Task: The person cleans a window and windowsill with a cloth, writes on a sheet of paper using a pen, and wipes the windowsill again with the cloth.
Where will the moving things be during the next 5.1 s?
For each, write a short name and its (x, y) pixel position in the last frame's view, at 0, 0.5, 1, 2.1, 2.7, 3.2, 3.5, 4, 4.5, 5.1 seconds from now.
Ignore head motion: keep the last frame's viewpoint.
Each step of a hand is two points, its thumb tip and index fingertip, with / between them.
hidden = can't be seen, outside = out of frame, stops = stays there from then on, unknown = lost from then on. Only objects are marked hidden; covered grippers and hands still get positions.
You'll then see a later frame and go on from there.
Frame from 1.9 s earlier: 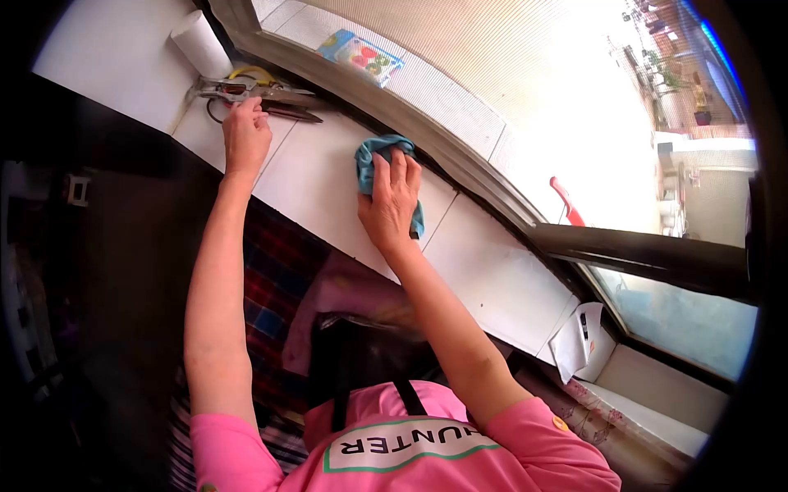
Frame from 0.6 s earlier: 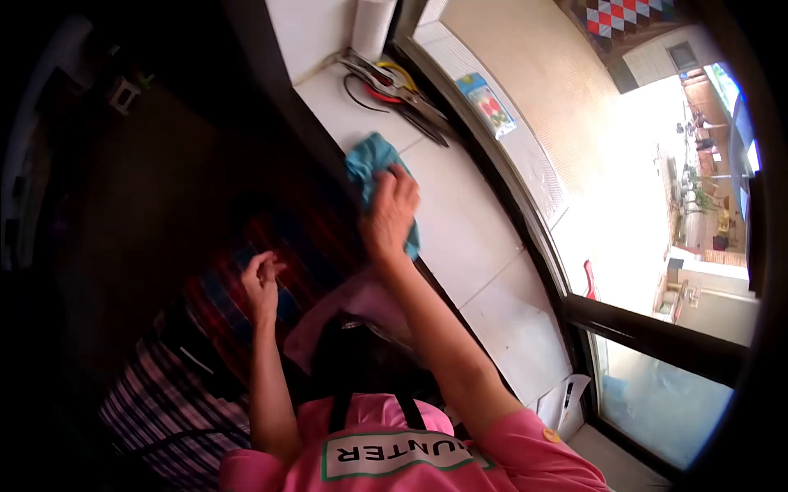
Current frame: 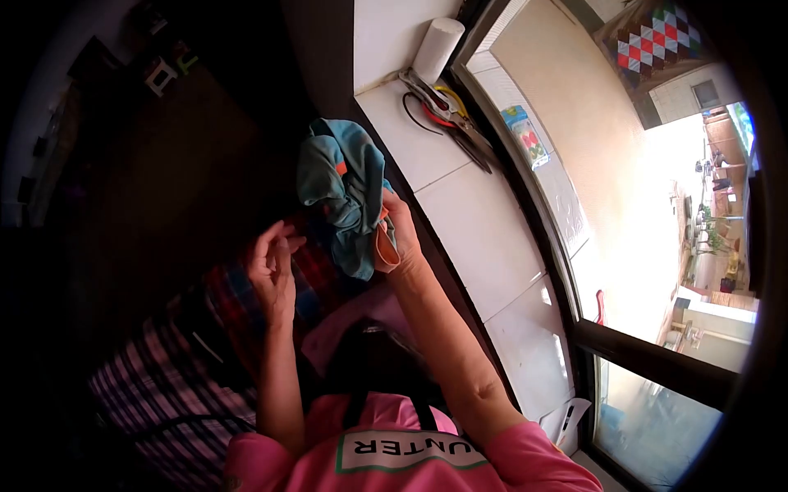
teal cloth: (345, 191) (345, 221) (452, 293) (225, 179) (645, 221) hidden hidden (682, 434) (594, 387) (345, 355)
left hand: (284, 239)/(284, 223) (330, 248)/(306, 198) (445, 292)/(449, 270) (219, 170)/(224, 163) (635, 160)/(654, 189) unknown
right hand: (370, 183)/(341, 176) (361, 236)/(353, 223) (468, 326)/(468, 297) (547, 389)/(542, 386) (541, 365)/(555, 355) (541, 367)/(559, 359) (543, 370)/(560, 361) (543, 369)/(559, 361) (536, 363)/(547, 355) (517, 331)/(531, 315)

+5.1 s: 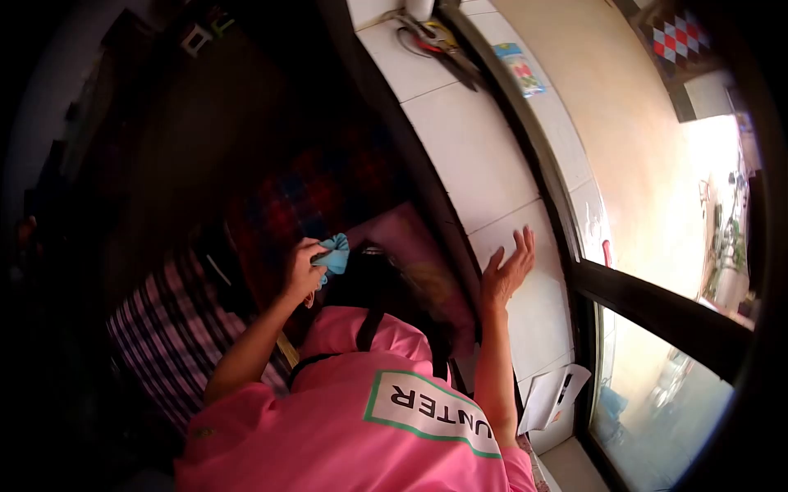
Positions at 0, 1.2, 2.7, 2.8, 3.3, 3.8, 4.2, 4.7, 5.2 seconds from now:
teal cloth: (330, 257) (454, 114) (440, 113) (438, 112) (438, 111) (444, 115) (413, 114) (263, 150) (237, 135)
left hand: (323, 267)/(327, 251) (451, 127)/(457, 112) (455, 123)/(449, 108) (455, 121)/(449, 106) (456, 121)/(450, 106) (455, 126)/(454, 106) (415, 124)/(404, 105) (253, 147)/(258, 148) (232, 132)/(234, 137)
right hand: (504, 250)/(518, 232) (481, 217)/(492, 196) (469, 168)/(478, 153) (469, 168)/(478, 154) (472, 170)/(479, 154) (472, 163)/(480, 143) (458, 135)/(474, 124) (457, 126)/(482, 122) (454, 123)/(479, 119)

